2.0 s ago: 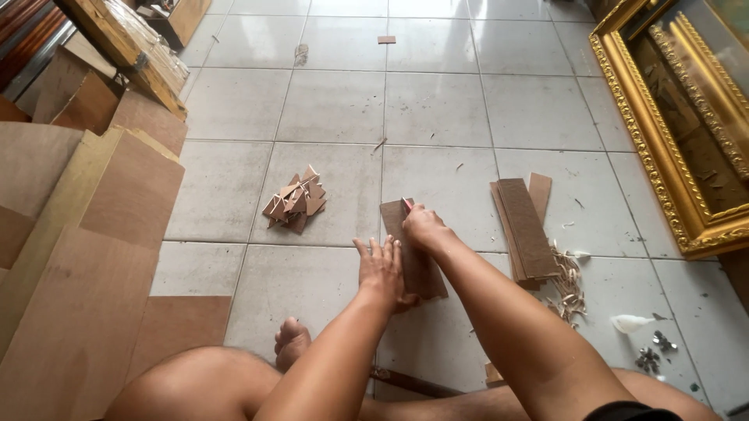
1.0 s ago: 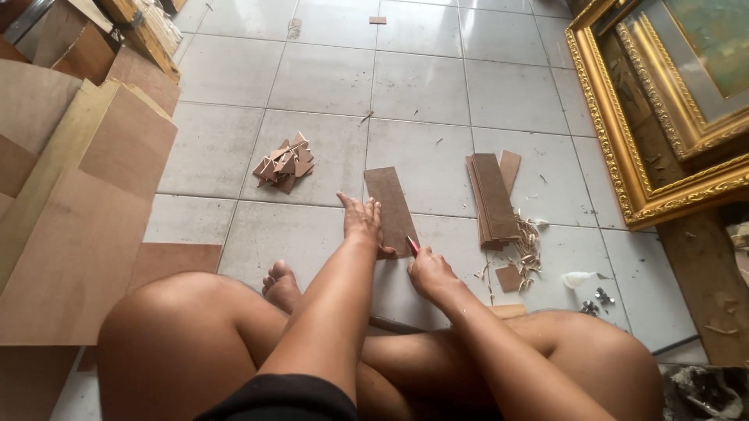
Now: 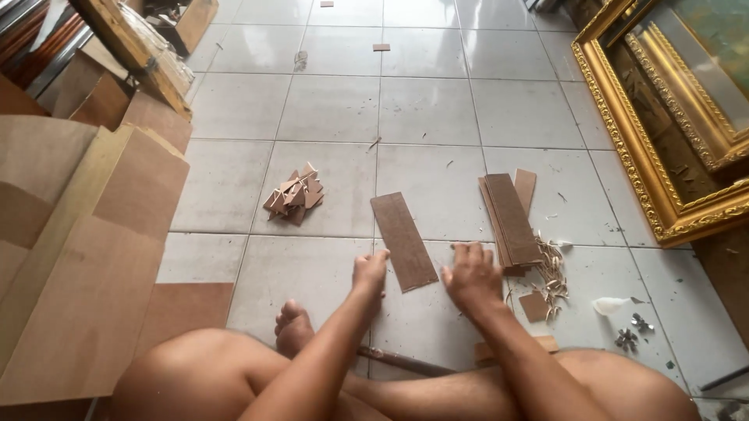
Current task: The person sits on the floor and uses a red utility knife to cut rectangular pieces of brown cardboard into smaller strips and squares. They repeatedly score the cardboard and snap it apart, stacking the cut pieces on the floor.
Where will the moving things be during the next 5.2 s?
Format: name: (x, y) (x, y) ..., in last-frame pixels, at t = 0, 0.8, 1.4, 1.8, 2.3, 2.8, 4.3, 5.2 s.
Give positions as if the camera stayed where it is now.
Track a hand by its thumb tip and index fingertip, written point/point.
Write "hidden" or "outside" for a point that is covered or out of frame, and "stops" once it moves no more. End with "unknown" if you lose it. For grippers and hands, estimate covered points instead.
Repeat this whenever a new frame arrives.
red utility knife: (466, 294) (496, 265) (496, 265) (496, 265) (496, 265) (496, 265) (496, 265) hidden
brown cardboard rectangle: (404, 241) (410, 235) (413, 230) (389, 228) (386, 234) stops
narrow brown cardboard strip: hidden hidden hidden (442, 208) (416, 238) (447, 234) (432, 245) (416, 121)
left hand: (388, 251)/(372, 259) (435, 233)/(414, 258) (412, 246)/(402, 235) (390, 244)/(382, 236) (389, 242)/(387, 242) (411, 242)/(413, 243) (425, 241)/(432, 235) (427, 224)/(412, 220)
right hand: (446, 270)/(459, 250) (433, 231)/(419, 257) (419, 258)/(420, 246) (438, 249)/(442, 236) (445, 237)/(440, 233) (453, 231)/(445, 231) (435, 232)/(432, 237) (524, 204)/(476, 211)

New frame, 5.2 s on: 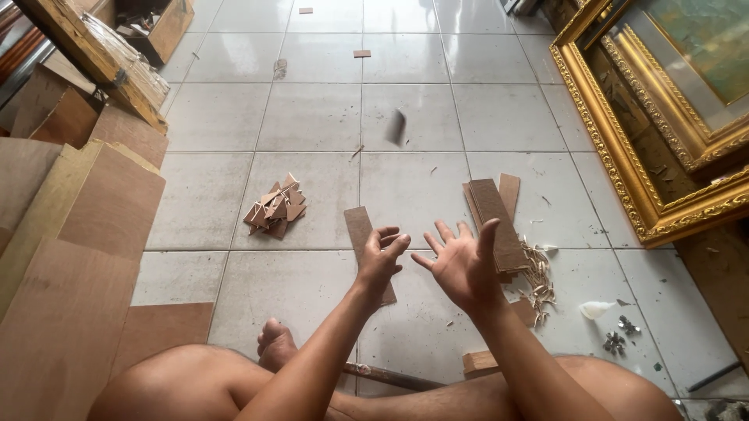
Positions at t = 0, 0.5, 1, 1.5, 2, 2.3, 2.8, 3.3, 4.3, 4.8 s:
red utility knife: hidden hidden (449, 277) (440, 263) (427, 256) (420, 261) (414, 261) (417, 272) (432, 265) (475, 244)
brown cardboard rectangle: (365, 247) (365, 247) (382, 247) (382, 265) (380, 272) (382, 273) (382, 272) (383, 273) (391, 277) (389, 264)
narrow brown cardboard strip: (397, 127) (343, 94) stops
left hand: (410, 234)/(396, 230) (393, 237)/(377, 230) (374, 292)/(376, 253) (371, 289)/(387, 262) (401, 282)/(398, 258) (402, 278)/(399, 264) (403, 276)/(394, 269) (402, 276)/(391, 269) (394, 275)/(391, 274) (399, 257)/(385, 254)
right hand: (507, 213)/(460, 218) (482, 210)/(457, 219) (460, 287)/(466, 274) (436, 285)/(445, 272) (425, 269)/(433, 267) (421, 275)/(429, 275) (419, 278)/(425, 276) (422, 294)/(430, 285) (414, 272)/(419, 260) (457, 253)/(464, 254)

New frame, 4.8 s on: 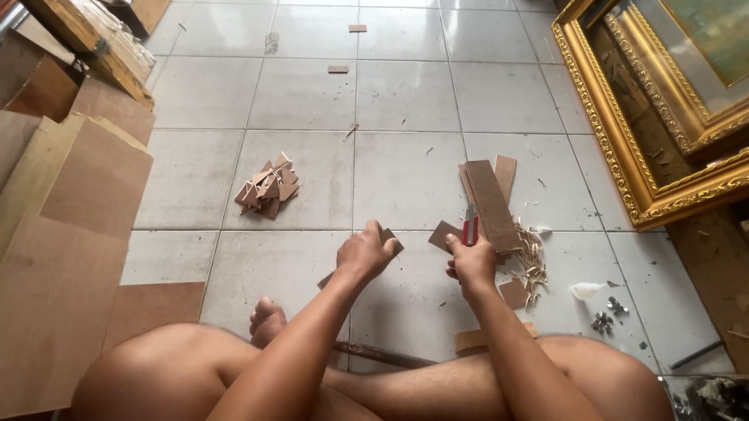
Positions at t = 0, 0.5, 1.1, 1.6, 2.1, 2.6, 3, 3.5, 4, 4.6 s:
red utility knife: (470, 228) (455, 232) (404, 253) (402, 253) (412, 285) (427, 240) (462, 224) (465, 225) (431, 241) (406, 247)
brown cardboard rectangle: (383, 247) (388, 254) (388, 254) (389, 253) (391, 255) (400, 260) (393, 252) (393, 238) (394, 250) (391, 249)
left hand: (393, 240)/(380, 237) (398, 275)/(386, 242) (391, 267)/(384, 257) (391, 266)/(381, 260) (389, 264)/(381, 257) (396, 258)/(396, 256) (392, 242)/(389, 243) (402, 250)/(394, 218) (390, 265)/(387, 253) (392, 263)/(387, 252)
right hand: (451, 237)/(459, 238) (442, 243)/(443, 240) (406, 268)/(413, 268) (408, 269)/(416, 263) (422, 303)/(426, 299) (418, 259)/(423, 246) (446, 232)/(450, 241) (451, 232)/(469, 225) (428, 254)/(429, 255) (406, 259)/(414, 261)

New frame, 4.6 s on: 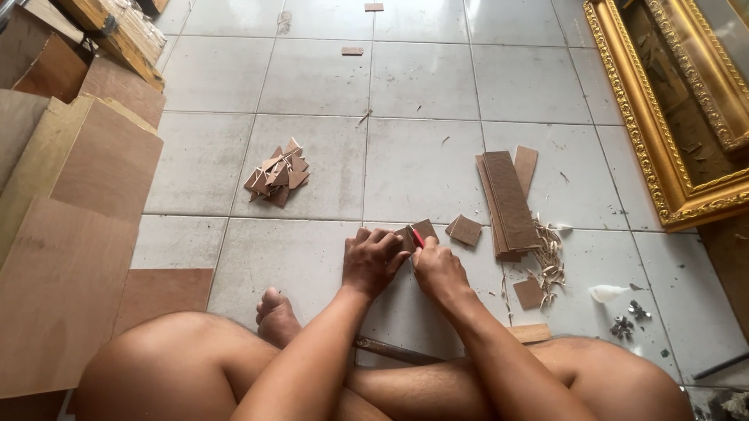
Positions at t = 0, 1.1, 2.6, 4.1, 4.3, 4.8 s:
red utility knife: (419, 237) (437, 265) (459, 225) (429, 257) (433, 270) (434, 243)
left hand: (405, 254)/(399, 242) (405, 253)/(396, 245) (401, 264)/(406, 241) (411, 254)/(399, 254) (411, 255)/(399, 252) (407, 265)/(403, 264)
right hand: (419, 250)/(427, 251) (435, 278)/(443, 282) (449, 232)/(448, 237) (435, 276)/(442, 271) (437, 289)/(446, 283) (417, 257)/(419, 254)

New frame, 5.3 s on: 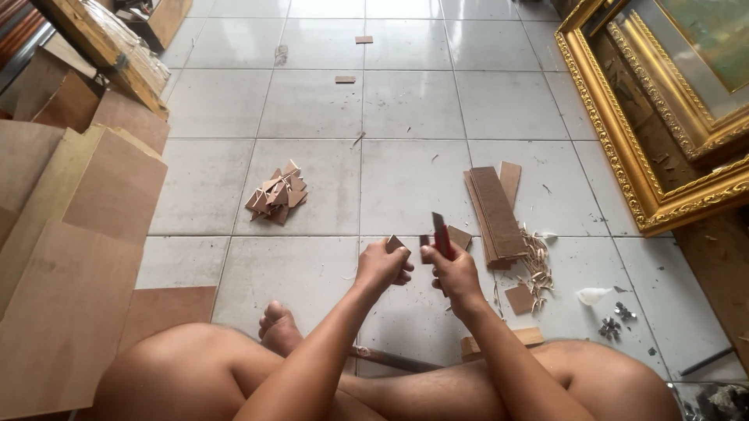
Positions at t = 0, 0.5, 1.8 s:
red utility knife: (442, 237) (459, 225) (428, 255)
brown cardboard rectangle: (394, 244) (388, 247) (407, 260)
tiny brown cardboard sliver: (425, 247) hidden (327, 62)
left hand: (405, 251)/(407, 257) (395, 250)/(396, 252) (390, 262)/(395, 271)
right hand: (421, 249)/(426, 252) (439, 228)/(451, 205) (421, 263)/(426, 264)

